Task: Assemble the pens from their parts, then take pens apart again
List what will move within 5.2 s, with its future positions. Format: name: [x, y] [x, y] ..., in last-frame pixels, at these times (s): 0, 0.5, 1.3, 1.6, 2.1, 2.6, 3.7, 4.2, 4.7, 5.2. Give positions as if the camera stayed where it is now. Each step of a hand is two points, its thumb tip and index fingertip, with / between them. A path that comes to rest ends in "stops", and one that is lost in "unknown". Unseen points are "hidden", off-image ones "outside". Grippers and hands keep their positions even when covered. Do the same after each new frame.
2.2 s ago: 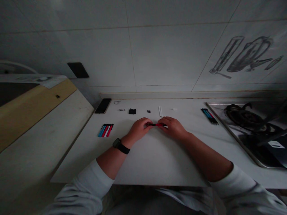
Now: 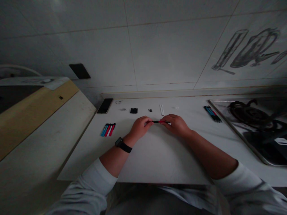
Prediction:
red pen with black grip: [160, 122] [161, 121] [160, 122] [160, 122] [162, 120] [196, 103] [204, 111] stops
right hand: [162, 123]/[160, 122] [163, 122]/[161, 122] [162, 123]/[161, 123] [163, 124]/[160, 123] [165, 117]/[164, 115] [199, 96]/[202, 93] [204, 112]/[205, 111] [205, 112]/[207, 111] [205, 112]/[205, 109] [206, 112]/[204, 109]

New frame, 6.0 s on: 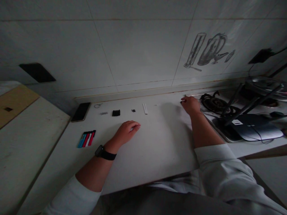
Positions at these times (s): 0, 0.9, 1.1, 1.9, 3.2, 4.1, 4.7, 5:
red pen barrel: [92, 138] [91, 138] [91, 138] [107, 134] [136, 125] [134, 123] [135, 125] [135, 125]
left hand: [140, 127]/[141, 127] [95, 131]/[92, 133] [94, 135]/[89, 138] [107, 136]/[105, 138] [139, 126]/[140, 125] [137, 125]/[136, 124] [138, 127]/[137, 126] [138, 127]/[137, 126]
right hand: [184, 102]/[182, 100] [144, 127]/[141, 128] [144, 127]/[141, 129] [144, 128]/[141, 129] [143, 128]/[140, 127] [152, 113]/[150, 112] [162, 106]/[161, 104] [164, 104]/[163, 104]

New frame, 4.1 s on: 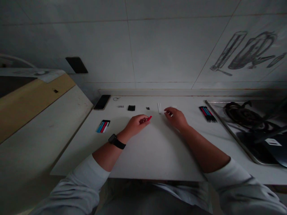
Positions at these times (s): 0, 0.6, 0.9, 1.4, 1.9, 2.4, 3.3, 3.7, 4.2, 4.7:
red pen barrel: [148, 119] [149, 122] [149, 122] [148, 121] [149, 123] [151, 122] [143, 114] stops
left hand: [150, 122]/[149, 121] [151, 125]/[150, 123] [150, 125]/[150, 123] [150, 124]/[150, 123] [151, 126]/[151, 125] [151, 127]/[152, 125] [144, 115]/[145, 115] [144, 115]/[145, 115] [144, 115]/[145, 116] [145, 117]/[146, 117]
right hand: [166, 114]/[164, 112] [178, 108]/[176, 106] [180, 107]/[178, 107] [165, 114]/[162, 114] [156, 121]/[154, 122] [154, 124]/[152, 123] [155, 109]/[152, 107] [153, 110]/[151, 109] [153, 112]/[152, 113] [156, 118]/[155, 119]

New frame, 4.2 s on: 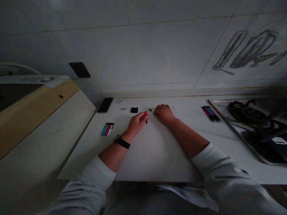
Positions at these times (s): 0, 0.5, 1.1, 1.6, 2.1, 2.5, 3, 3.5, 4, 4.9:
red pen barrel: [146, 116] [147, 117] [149, 119] [150, 121] [162, 118] [173, 121] [171, 121] hidden hidden hidden
black pen grip section: [137, 110] [137, 110] [137, 110] [137, 110] [137, 110] [137, 110] [137, 110] [137, 110] [138, 111] [158, 113]
left hand: [147, 117]/[148, 117] [149, 119]/[149, 118] [151, 122]/[151, 120] [153, 123]/[150, 121] [149, 119]/[148, 118] [138, 111]/[139, 111] [123, 108]/[124, 105] [127, 112]/[128, 107] [126, 112]/[128, 111] [136, 106]/[135, 105]
right hand: [156, 114]/[154, 115] [159, 120]/[158, 120] [161, 120]/[159, 120] [157, 120]/[154, 117] [165, 119]/[162, 119] [179, 120]/[175, 122] [167, 116]/[165, 115] [144, 114]/[140, 109] [142, 110]/[139, 110] [158, 114]/[157, 113]

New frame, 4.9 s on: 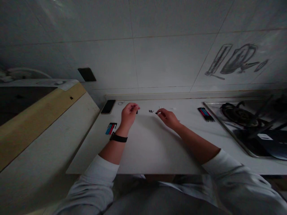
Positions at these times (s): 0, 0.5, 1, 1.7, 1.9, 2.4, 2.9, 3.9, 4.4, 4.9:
black pen grip section: [158, 113] [159, 117] [157, 118] [156, 119] [156, 119] [156, 119] [156, 119] [157, 119] [154, 120] [151, 117]
silver pen tip: [139, 108] [151, 117] [153, 119] [152, 120] [152, 120] [152, 120] [152, 120] [153, 120] hidden hidden
left hand: [138, 106]/[137, 106] [151, 118]/[149, 118] [152, 120]/[151, 119] [152, 120]/[152, 122] [152, 119]/[152, 121] [151, 120]/[151, 121] [152, 120]/[151, 121] [153, 124]/[153, 118] [152, 123]/[153, 122] [150, 121]/[151, 119]
right hand: [158, 115]/[157, 114] [161, 119]/[159, 117] [160, 120]/[159, 119] [159, 120]/[158, 121] [159, 122]/[158, 118] [159, 121]/[159, 120] [159, 121]/[159, 121] [159, 120]/[159, 121] [159, 120]/[158, 119] [157, 113]/[154, 110]

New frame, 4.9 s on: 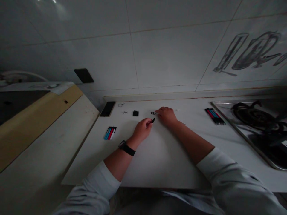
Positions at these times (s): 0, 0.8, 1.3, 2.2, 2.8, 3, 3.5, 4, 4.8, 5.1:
small pen spring: [155, 113] hidden hidden hidden [160, 121] [160, 121] hidden hidden hidden hidden
right hand: [159, 115]/[156, 112] [164, 113]/[160, 112] [164, 114]/[161, 114] [158, 118]/[157, 119] [163, 121]/[161, 121] [162, 122]/[160, 122] [162, 123]/[160, 123] [168, 115]/[165, 116] [170, 119]/[166, 117] [170, 120]/[167, 119]

